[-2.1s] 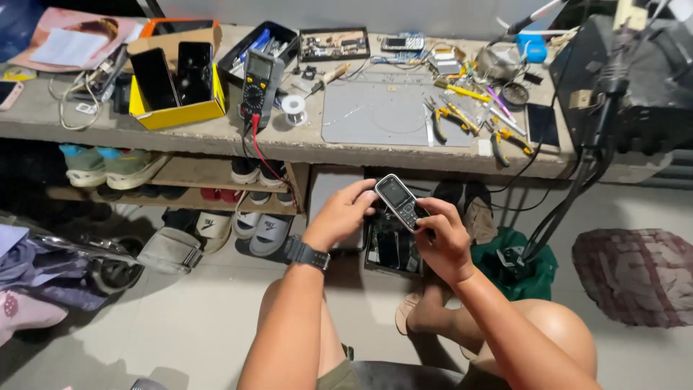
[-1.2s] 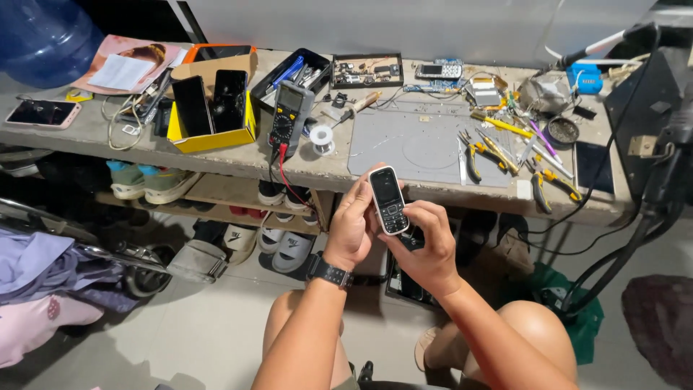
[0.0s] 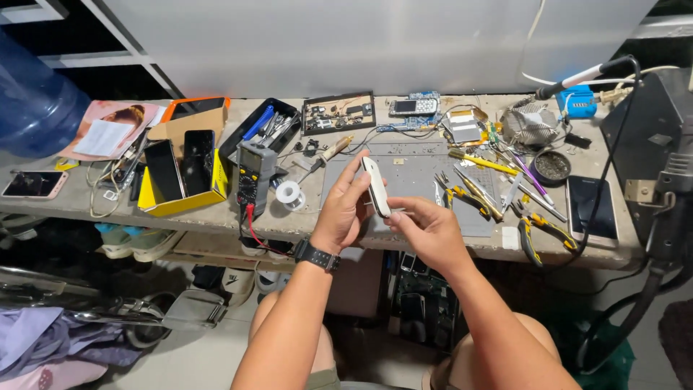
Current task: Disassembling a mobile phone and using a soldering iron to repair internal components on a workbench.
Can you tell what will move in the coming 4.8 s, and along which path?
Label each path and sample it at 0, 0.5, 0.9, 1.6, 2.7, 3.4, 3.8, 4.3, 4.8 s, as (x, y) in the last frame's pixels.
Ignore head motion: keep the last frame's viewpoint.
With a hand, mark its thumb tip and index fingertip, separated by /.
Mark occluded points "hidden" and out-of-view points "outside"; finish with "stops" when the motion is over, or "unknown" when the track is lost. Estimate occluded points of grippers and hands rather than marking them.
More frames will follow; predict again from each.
small keypad mobile phone: (375, 187) (391, 198) (374, 193) (359, 190) (365, 192) (367, 200) (347, 189) (349, 191) (352, 193)
white phone back cover: (378, 186) (394, 197) (377, 192) (363, 190) (400, 177) (376, 193) stops
flat phone battery: hidden hidden hidden hidden (366, 200) (364, 212) (370, 205) (391, 200) (387, 196)
left hand: (367, 174)/(364, 153) (396, 198)/(379, 163) (381, 195)/(364, 159) (369, 205)/(346, 160) (344, 180)/(356, 162) (352, 189)/(356, 170) (332, 173)/(339, 154) (335, 175)/(344, 157) (338, 176)/(347, 158)
right hand: (395, 216)/(389, 200) (410, 227)/(401, 213) (394, 222)/(388, 204) (381, 221)/(364, 193) (420, 191)/(415, 173) (353, 219)/(365, 199) (376, 210)/(384, 195) (406, 193)/(401, 179) (397, 199)/(394, 182)

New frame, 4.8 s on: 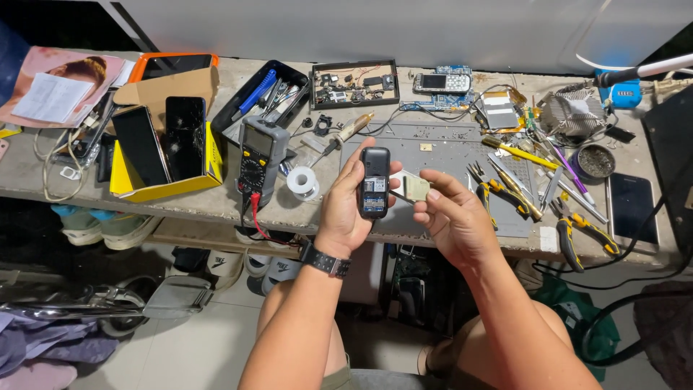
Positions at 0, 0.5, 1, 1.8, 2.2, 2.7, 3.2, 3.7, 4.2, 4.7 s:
small keypad mobile phone: (375, 183) (390, 189) (407, 211) (442, 251) (450, 257) (407, 225) (369, 189) (371, 177) (364, 174) (356, 173)
flat phone battery: (416, 188) (443, 198) (568, 253) (582, 371) hidden hidden hidden hidden hidden hidden
left hand: (361, 163)/(368, 140) (378, 170)/(387, 147) (396, 191)/(406, 165) (437, 231)/(458, 213) (450, 235)/(468, 220) (394, 205)/(418, 187) (351, 166)/(375, 153) (355, 157)/(370, 135) (345, 155)/(358, 130) (338, 153)/(350, 128)
right hand: (429, 193)/(424, 172) (446, 202)/(449, 181) (558, 239)/(557, 215) (593, 377)/(596, 375) (604, 384)/(589, 380) (471, 306)/(465, 300) (393, 221)/(398, 198) (389, 202)/(383, 198) (416, 188)/(409, 182) (421, 185)/(412, 182)

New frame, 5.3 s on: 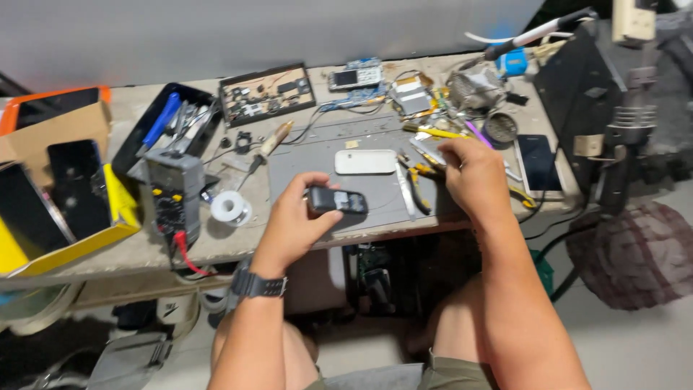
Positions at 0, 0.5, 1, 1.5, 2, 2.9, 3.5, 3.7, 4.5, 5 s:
gold precision screwdriver: (431, 158) (430, 158) (426, 155) (394, 175) (388, 177) (383, 182) (357, 201) (355, 199) (356, 191) (350, 189)
left hand: (341, 219)/(327, 179) (339, 223)/(339, 188) (351, 225)/(348, 185) (348, 221)/(342, 178) (334, 219)/(330, 181) (338, 224)/(335, 184) (337, 222)/(340, 190) (351, 216)/(361, 195) (360, 209)/(353, 202) (355, 203)/(357, 198)
right hand: (447, 155)/(440, 149) (445, 171)/(441, 165) (438, 164)/(440, 159) (395, 180)/(393, 177) (394, 185)/(389, 184) (376, 190)/(394, 152) (354, 203)/(348, 180) (351, 204)/(346, 181) (353, 194)/(342, 175) (352, 190)/(337, 169)

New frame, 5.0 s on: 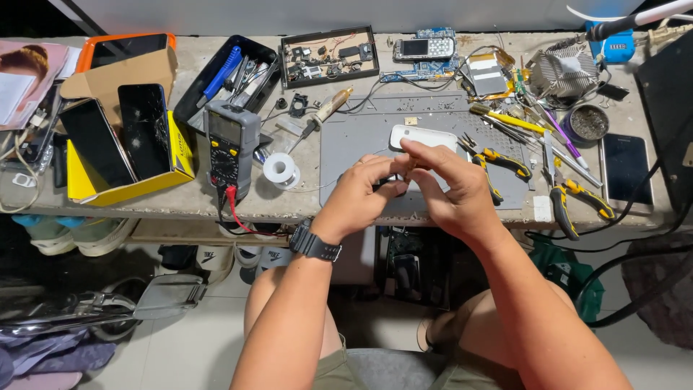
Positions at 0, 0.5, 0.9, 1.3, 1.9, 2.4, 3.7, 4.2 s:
small keypad mobile phone: (382, 184) (382, 182) (382, 182) (383, 181) (387, 184) (390, 185) (398, 185) (397, 186)
gold precision screwdriver: (409, 168) (412, 168) (416, 162) (412, 163) (430, 149) (428, 152) (412, 140) (413, 137)
left hand: (409, 184)/(412, 179) (410, 191)/(408, 179) (412, 187)/(409, 180) (400, 185)/(408, 174) (395, 197)/(392, 170) (396, 200)/(394, 172) (413, 171)/(404, 173) (410, 171)/(403, 166)
right hand: (411, 169)/(401, 144) (405, 171)/(399, 147) (411, 167)/(408, 137) (403, 175)/(408, 140) (429, 154)/(442, 118) (426, 155)/(439, 119) (414, 153)/(404, 127) (400, 153)/(421, 110)

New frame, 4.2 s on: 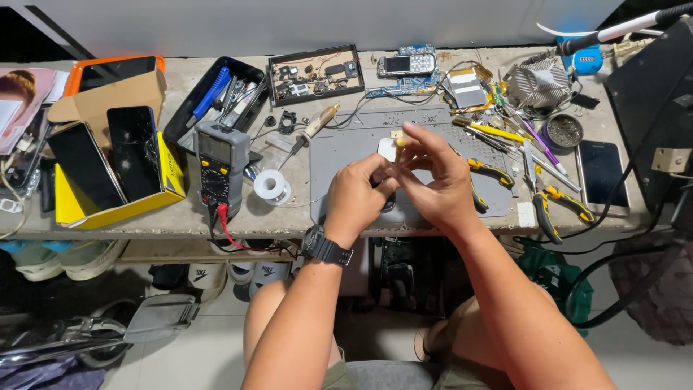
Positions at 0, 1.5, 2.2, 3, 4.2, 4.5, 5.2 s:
small keypad mobile phone: (386, 197) (384, 196) (385, 196) (374, 195) (374, 175) (371, 181) (359, 165)
gold precision screwdriver: (398, 151) (398, 160) (393, 159) (402, 157) (407, 163) (400, 171) (389, 176)
left hand: (397, 182)/(390, 178) (395, 179)/(398, 176) (396, 179)/(395, 181) (385, 203)/(384, 165) (357, 184)/(376, 172) (362, 200)/(375, 174) (346, 179)/(358, 156)
right hand: (386, 166)/(405, 124) (397, 164)/(391, 141) (397, 169)/(390, 154) (391, 176)/(396, 153) (426, 167)/(414, 163) (419, 170)/(400, 152) (403, 177)/(392, 175)

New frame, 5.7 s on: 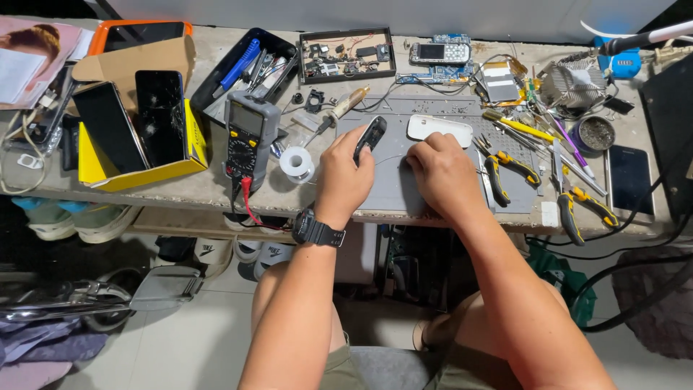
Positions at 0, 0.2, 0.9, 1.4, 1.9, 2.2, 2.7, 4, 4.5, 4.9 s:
small keypad mobile phone: (369, 140) (364, 139) (363, 140) (374, 146) (378, 139) (409, 146) (420, 158) (405, 167) (403, 178) (404, 177)
gold precision screwdriver: (479, 171) (479, 171) (479, 171) (479, 171) (479, 171) (479, 171) (479, 171) (479, 171) (450, 151) (495, 129)
left hand: (363, 147)/(369, 126) (358, 147)/(365, 125) (356, 148)/(362, 128) (376, 148)/(383, 134) (360, 127)/(378, 115) (395, 141)/(396, 111) (398, 156)/(398, 124) (398, 185)/(402, 145) (395, 193)/(405, 158) (395, 194)/(391, 146)
right hand: (413, 157)/(414, 157) (410, 157)/(412, 157) (404, 170)/(413, 162) (444, 98)/(443, 92) (396, 163)/(401, 142) (403, 177)/(429, 137) (428, 180)/(471, 130) (421, 184)/(449, 141) (447, 161)/(443, 157) (471, 145)/(469, 133)

